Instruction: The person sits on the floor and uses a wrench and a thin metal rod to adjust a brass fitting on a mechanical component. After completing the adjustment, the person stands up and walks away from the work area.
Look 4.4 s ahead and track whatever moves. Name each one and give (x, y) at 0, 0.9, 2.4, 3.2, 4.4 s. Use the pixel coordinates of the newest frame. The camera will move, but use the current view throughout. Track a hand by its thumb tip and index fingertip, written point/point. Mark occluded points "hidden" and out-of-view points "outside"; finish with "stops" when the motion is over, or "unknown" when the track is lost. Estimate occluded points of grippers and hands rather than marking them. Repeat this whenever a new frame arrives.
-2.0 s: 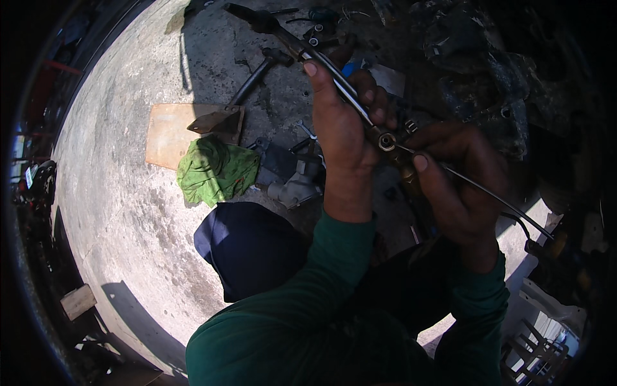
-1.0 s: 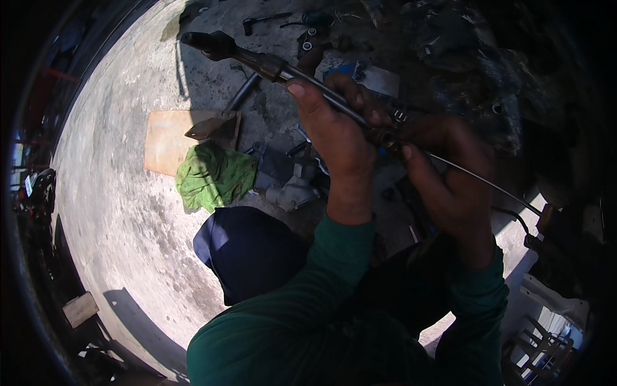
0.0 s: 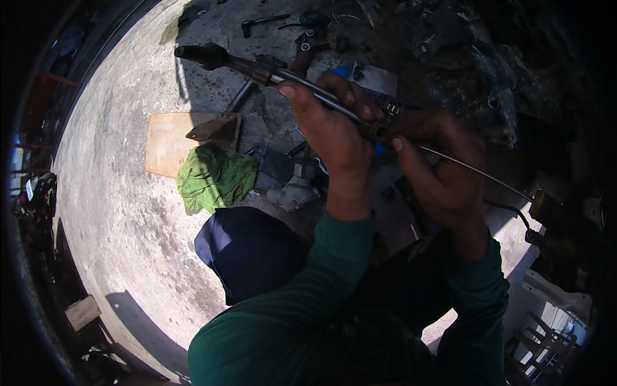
left hand: (272, 92)/(307, 54) (265, 94)/(305, 54) (263, 97)/(303, 54) stops

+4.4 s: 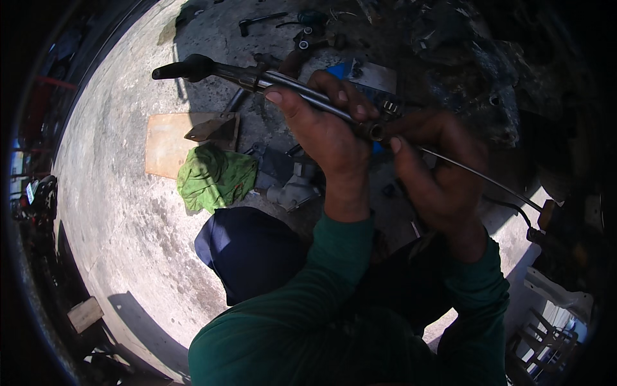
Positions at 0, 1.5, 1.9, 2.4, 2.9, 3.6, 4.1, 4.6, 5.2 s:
metal cutting torch with brass fitting: (314, 98) (315, 98) (334, 94) (351, 98) (353, 98) (353, 97) (351, 97) (346, 94) (339, 94)
long thin screwdriver with black and yellow handle: (509, 191) (506, 197) (512, 168) (505, 151) (506, 150) (503, 142) (504, 142) (512, 139) (505, 163)
left hand: (256, 99)/(301, 54) (256, 100)/(302, 54) (294, 65)/(335, 50) (326, 58)/(356, 50) (327, 57)/(358, 51) (326, 57)/(357, 50) (319, 59)/(351, 50) (311, 62)/(338, 50) (300, 64)/(324, 44)

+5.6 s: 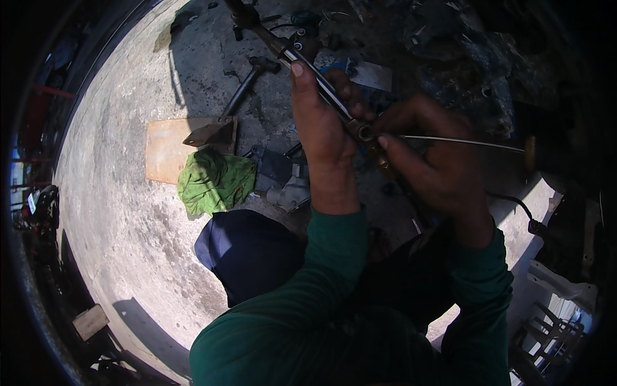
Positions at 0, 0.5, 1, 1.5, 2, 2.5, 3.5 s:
metal cutting torch with brass fitting: (330, 94) (330, 95) (288, 113) (309, 135) (381, 165) (372, 160) (372, 159)
long thin screwdriver with black and yellow handle: (500, 146) (500, 149) (378, 170) (364, 185) hidden hidden hidden
small metal valve piece: hidden hidden hidden hidden (407, 182) (393, 167) (395, 167)
left hand: (287, 67)/(314, 44) (287, 68)/(315, 45) (280, 84)/(274, 85) (308, 120)/(311, 112) (393, 164)/(389, 161) (388, 157)/(385, 161) (388, 156)/(387, 158)
right hand: (389, 137)/(389, 129) (387, 135)/(387, 128) (425, 203)/(415, 187) (403, 199)/(406, 192) (412, 183)/(412, 176) (393, 170)/(395, 160) (396, 170)/(396, 158)

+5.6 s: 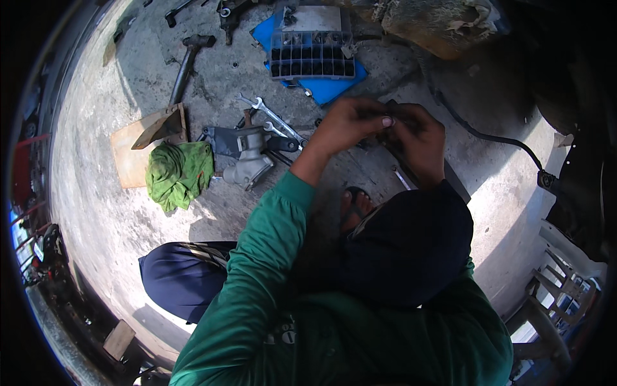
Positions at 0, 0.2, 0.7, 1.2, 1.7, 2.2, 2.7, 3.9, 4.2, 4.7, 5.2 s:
small metal valve piece: (392, 120) (386, 118) (381, 119) (381, 118) (379, 114) (379, 117) (380, 117) (398, 111) (397, 111) (392, 114) (371, 101)
left hand: (388, 121)/(386, 115) (384, 118)/(384, 111) (376, 116)/(381, 105) (377, 117)/(379, 105) (375, 110)/(379, 107) (377, 110)/(379, 113) (376, 109)/(381, 109) (354, 95)/(357, 93) (351, 91)/(356, 93) (356, 90)/(361, 93) (357, 92)/(367, 98)
right hand: (392, 122)/(391, 114) (393, 122)/(394, 116) (389, 121)/(394, 118) (386, 121)/(393, 118) (387, 120)/(393, 118) (383, 121)/(390, 121) (384, 121)/(386, 125) (403, 105)/(390, 112) (400, 112)/(392, 111) (395, 110)/(386, 103) (376, 103)/(377, 99)

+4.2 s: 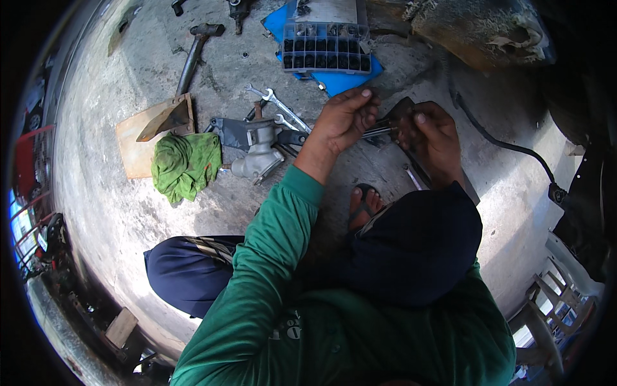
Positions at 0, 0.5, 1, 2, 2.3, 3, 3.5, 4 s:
small metal valve piece: (415, 114) (410, 118) (388, 102) (388, 103) (384, 102) (386, 104) (373, 101) hidden
left hand: (367, 90)/(372, 92) (373, 90)/(377, 93) (373, 91)/(384, 98) (366, 89)/(374, 87) (366, 91)/(375, 90) (379, 96)/(380, 99) (365, 96)/(369, 99) (343, 95)/(346, 97)
right hand: (418, 115)/(409, 113) (413, 114)/(404, 106) (393, 104)/(393, 100) (394, 102)/(393, 96) (390, 105)/(390, 97) (390, 106)/(392, 101) (379, 103)/(378, 97) (382, 140)/(374, 135)

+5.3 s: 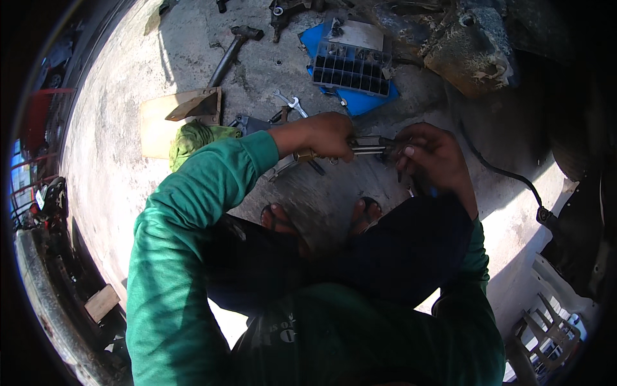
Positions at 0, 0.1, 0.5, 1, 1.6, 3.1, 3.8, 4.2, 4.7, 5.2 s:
metal cutting torch with brass fitting: (361, 146) (341, 147) (270, 124) (182, 80) (194, 96) (182, 88) (194, 96) (190, 97) (202, 69) (259, 58)
small metal valve piece: hidden hidden hidden hidden (265, 70) (280, 62) (277, 67) (280, 66) hidden hidden
left hand: (347, 159)/(339, 145) (328, 160)/(322, 142) (283, 124)/(277, 100) (208, 41)/(235, 54) (220, 56)/(274, 68) (239, 59)/(291, 52) (248, 63)/(292, 56) (247, 60)/(292, 57) (304, 69)/(293, 63) (345, 81)/(307, 68)
right hand: (406, 149)/(396, 135) (400, 135)/(391, 128) (340, 78)/(342, 95) (306, 55)/(302, 67) (273, 64)/(267, 45) (287, 62)/(291, 57) (284, 67)/(288, 62) (286, 67)/(287, 61) (312, 51)/(307, 46) (350, 66)/(335, 47)

